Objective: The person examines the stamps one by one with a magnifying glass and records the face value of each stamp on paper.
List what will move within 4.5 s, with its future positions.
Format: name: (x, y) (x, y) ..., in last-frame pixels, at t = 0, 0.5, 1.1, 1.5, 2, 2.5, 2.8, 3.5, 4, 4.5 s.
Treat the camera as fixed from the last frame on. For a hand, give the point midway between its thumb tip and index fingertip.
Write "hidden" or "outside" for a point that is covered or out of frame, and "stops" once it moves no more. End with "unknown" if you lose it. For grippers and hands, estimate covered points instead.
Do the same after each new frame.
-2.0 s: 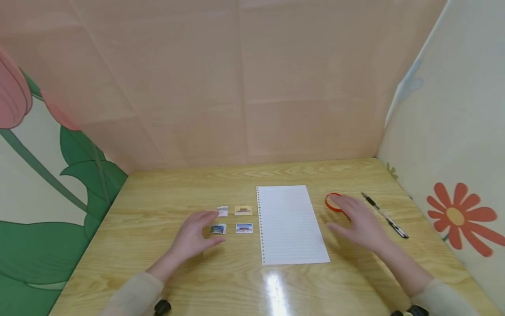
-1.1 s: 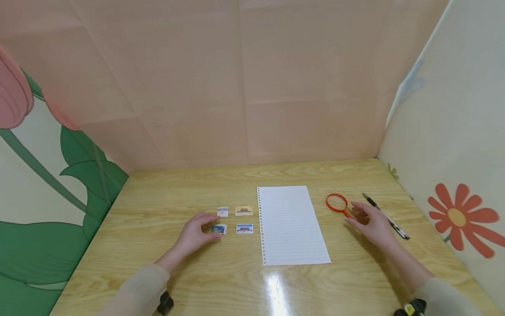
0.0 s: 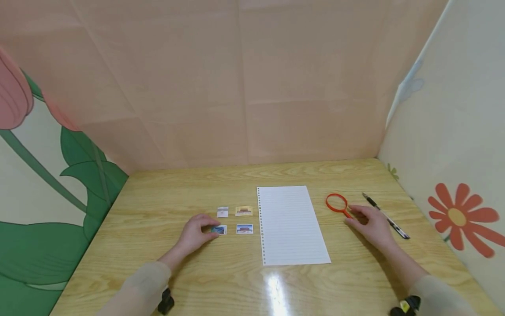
red magnifying glass: (343, 209) (344, 210) (343, 210) (331, 209) (295, 212) (249, 222) (237, 226) (230, 228) stops
right hand: (357, 214) (357, 215) (360, 215) (349, 213) (313, 215) (267, 222) (254, 227) (247, 229) stops

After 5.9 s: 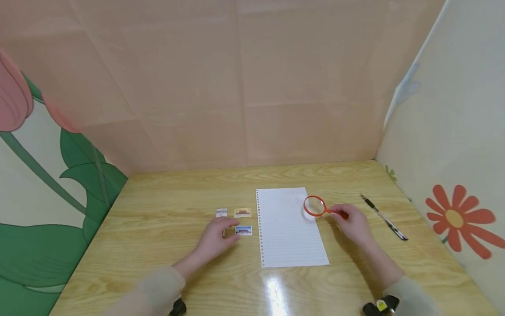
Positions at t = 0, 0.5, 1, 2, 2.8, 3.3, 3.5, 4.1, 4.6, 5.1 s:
red magnifying glass: (324, 209) (337, 209) (345, 209) stops
black and clear pen: (383, 217) (383, 217) (383, 217) (383, 217) (383, 217) (383, 217) (383, 217) (384, 218) (384, 216) (368, 210)
left hand: (249, 230) (276, 240) (288, 246) (286, 250) stops
right hand: (340, 213) (354, 213) (363, 213) (364, 212) (377, 201) (378, 203) (378, 204) (379, 206) (382, 205) (365, 200)

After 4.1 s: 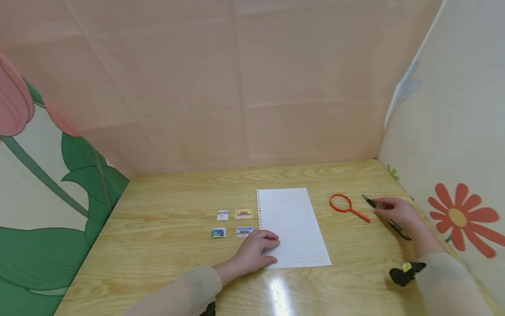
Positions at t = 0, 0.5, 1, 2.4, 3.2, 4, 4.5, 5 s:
black and clear pen: (387, 218) (386, 216) (370, 210) (311, 200) (291, 199) (288, 197) stops
right hand: (381, 205) (384, 204) (367, 200) (304, 202) (284, 203) stops

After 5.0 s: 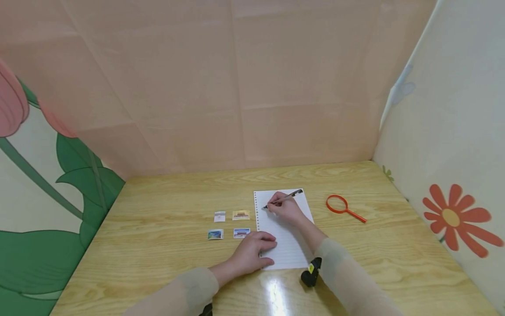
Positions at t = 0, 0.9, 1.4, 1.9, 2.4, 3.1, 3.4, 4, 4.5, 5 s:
right hand: (279, 205) (281, 207) (281, 208) (282, 205) (281, 204) (281, 211) (286, 210) (286, 204) (287, 209) (289, 205)

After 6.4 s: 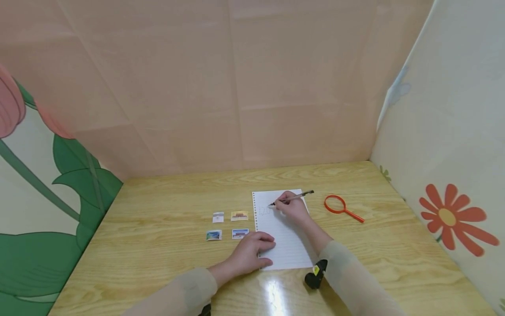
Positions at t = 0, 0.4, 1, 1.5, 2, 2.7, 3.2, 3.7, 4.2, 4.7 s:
black and clear pen: (291, 198) (293, 199) (291, 199) (294, 199) (294, 200) (293, 201) (294, 201) (295, 203) (300, 205) (303, 203)
right hand: (287, 203) (290, 204) (289, 203) (290, 204) (291, 205) (290, 206) (291, 206) (292, 208) (296, 210) (297, 206)

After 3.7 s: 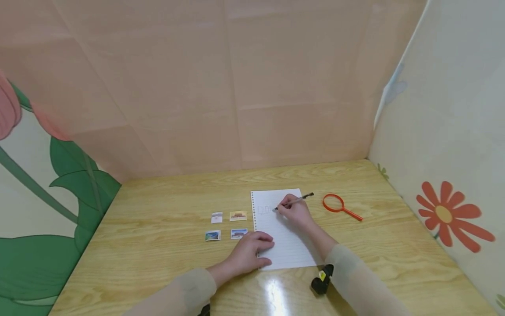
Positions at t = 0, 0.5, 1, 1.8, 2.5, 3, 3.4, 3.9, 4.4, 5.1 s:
black and clear pen: (294, 202) (298, 204) (302, 202) (315, 208) (321, 210) (343, 206) (364, 208) (373, 215) stops
right hand: (290, 207) (295, 209) (296, 205) (307, 201) (319, 197) (342, 192) (366, 193) (374, 200) (376, 204) (377, 204)

